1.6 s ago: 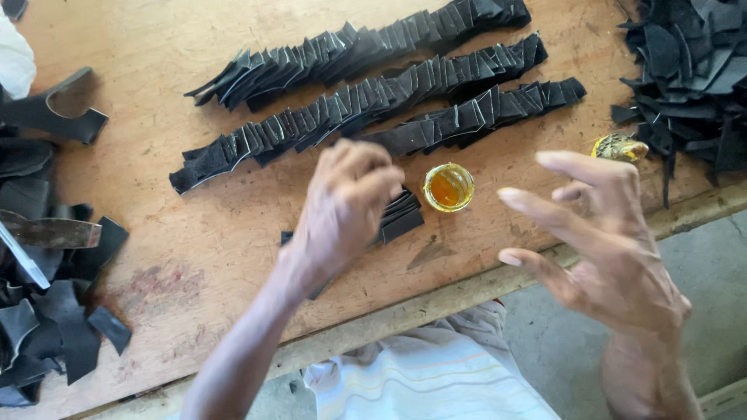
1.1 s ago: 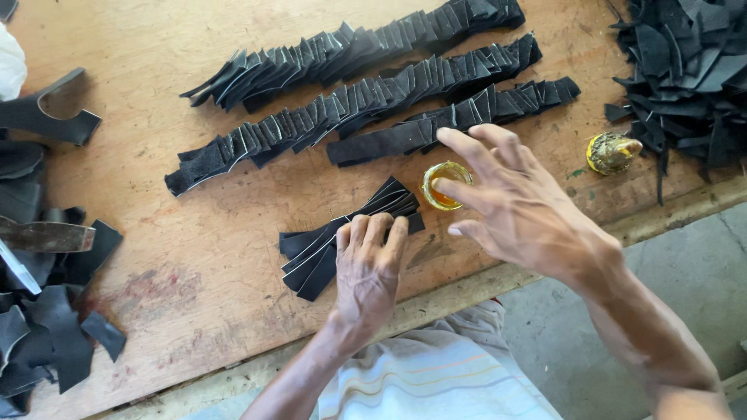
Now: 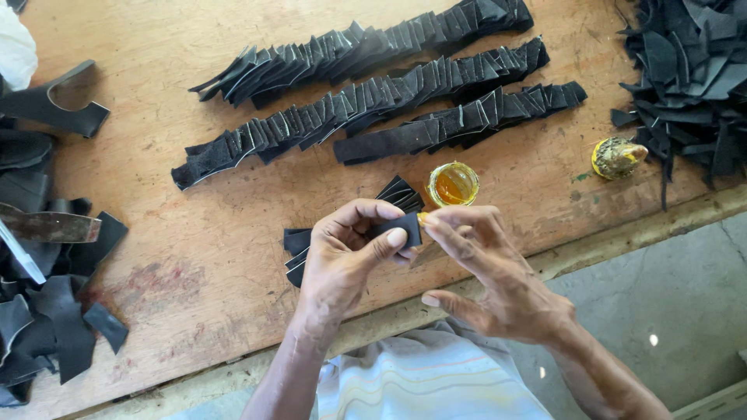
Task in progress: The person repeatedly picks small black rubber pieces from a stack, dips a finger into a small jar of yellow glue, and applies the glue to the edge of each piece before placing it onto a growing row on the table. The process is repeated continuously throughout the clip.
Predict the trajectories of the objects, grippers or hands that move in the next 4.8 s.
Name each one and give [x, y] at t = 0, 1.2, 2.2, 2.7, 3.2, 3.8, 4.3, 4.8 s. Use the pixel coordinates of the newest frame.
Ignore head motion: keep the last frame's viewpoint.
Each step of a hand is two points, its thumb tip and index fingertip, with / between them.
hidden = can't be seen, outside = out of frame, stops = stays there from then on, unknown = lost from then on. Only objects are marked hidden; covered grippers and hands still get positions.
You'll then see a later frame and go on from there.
black rubber strip: [394, 231] [372, 205] [396, 136] stops
black rubber strip: hidden hidden hidden [330, 260] [328, 256] [371, 247] [366, 242] [373, 246]
left hand: [399, 234]/[398, 216] [366, 210]/[360, 201] [386, 179]/[383, 162] [341, 273]/[324, 253] [336, 278]/[331, 262] [383, 247]/[383, 238] [382, 241]/[384, 231] [389, 243]/[391, 233]
right hand: [428, 303]/[430, 222] [447, 319]/[441, 274] [496, 259]/[517, 191] [475, 253]/[467, 199] [471, 239]/[467, 196] [430, 322]/[426, 246] [418, 304]/[410, 248] [406, 311]/[405, 230]

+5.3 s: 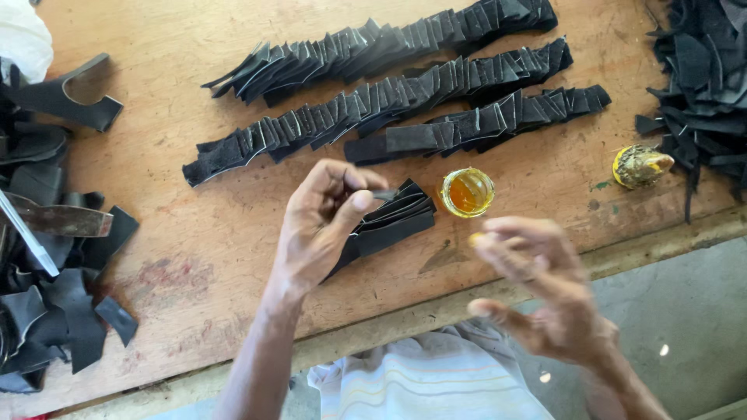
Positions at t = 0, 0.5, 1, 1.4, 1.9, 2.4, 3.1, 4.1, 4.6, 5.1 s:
black rubber strip: [364, 198] [401, 143] [394, 141] stops
black rubber strip: hidden hidden [400, 229] [401, 222] [348, 223] [363, 232] [354, 226] [423, 272] [402, 275] [413, 284]
left hand: [371, 195]/[363, 185] [416, 155]/[412, 132] [372, 243]/[389, 222] [382, 251]/[394, 231] [369, 240]/[344, 202] [385, 233]/[374, 211] [378, 227]/[366, 203] [412, 287]/[415, 274] [379, 263]/[380, 243] [396, 291]/[414, 268]
right hand: [474, 307]/[476, 247] [520, 276]/[538, 205] [485, 262]/[482, 204] [463, 241]/[459, 193] [525, 258]/[564, 197] [420, 316]/[424, 223] [404, 316]/[413, 239] [453, 276]/[495, 170] [526, 213]/[598, 149] [479, 163]/[452, 159]

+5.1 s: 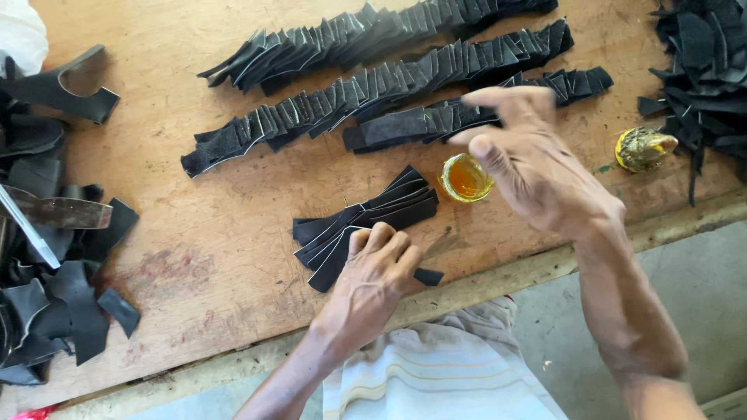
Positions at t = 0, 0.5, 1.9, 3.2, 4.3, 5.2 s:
black rubber strip: [414, 273] [373, 178] [380, 132] [380, 132] [380, 132] hidden
black rubber strip: hidden hidden [355, 243] [382, 250] [388, 255] [384, 131]
left hand: [398, 281]/[415, 257] [383, 201]/[366, 182] [361, 259]/[353, 235] [388, 239]/[367, 203] [390, 241]/[372, 210] [402, 156]/[387, 131]
right hand: [479, 146]/[451, 145] [624, 232]/[549, 184] [479, 221]/[473, 177] [421, 306]/[411, 237] [412, 304]/[402, 234] [534, 273]/[559, 218]

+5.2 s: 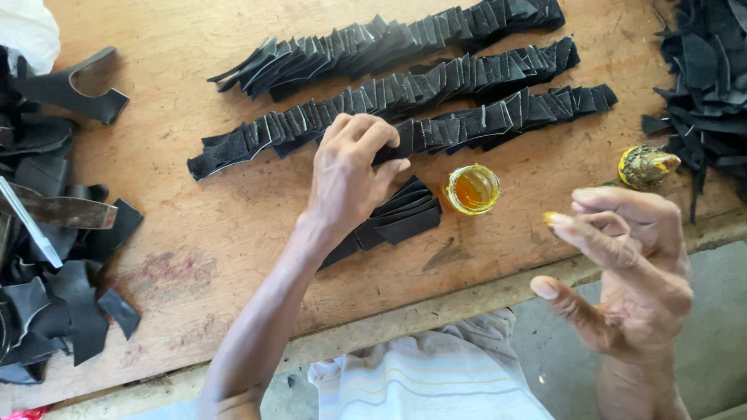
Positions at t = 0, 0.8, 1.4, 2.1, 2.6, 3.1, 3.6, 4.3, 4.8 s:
black rubber strip: hidden [412, 219] [386, 232] [396, 244] [395, 238] [395, 238] [382, 145] stops
left hand: [407, 165]/[394, 140] [401, 239]/[411, 217] [393, 234]/[373, 219] [405, 242]/[404, 228] [400, 237]/[400, 224] [396, 230]/[393, 223] [389, 166]/[377, 150] [382, 243]/[371, 208] [375, 252]/[362, 219]
right hand: [537, 287]/[564, 234] [470, 233]/[463, 182] [532, 247]/[556, 192] [430, 325]/[423, 233] [432, 324]/[423, 243] [436, 323]/[429, 242] [554, 318]/[590, 252] [487, 252]/[485, 196] [488, 231]/[480, 187]

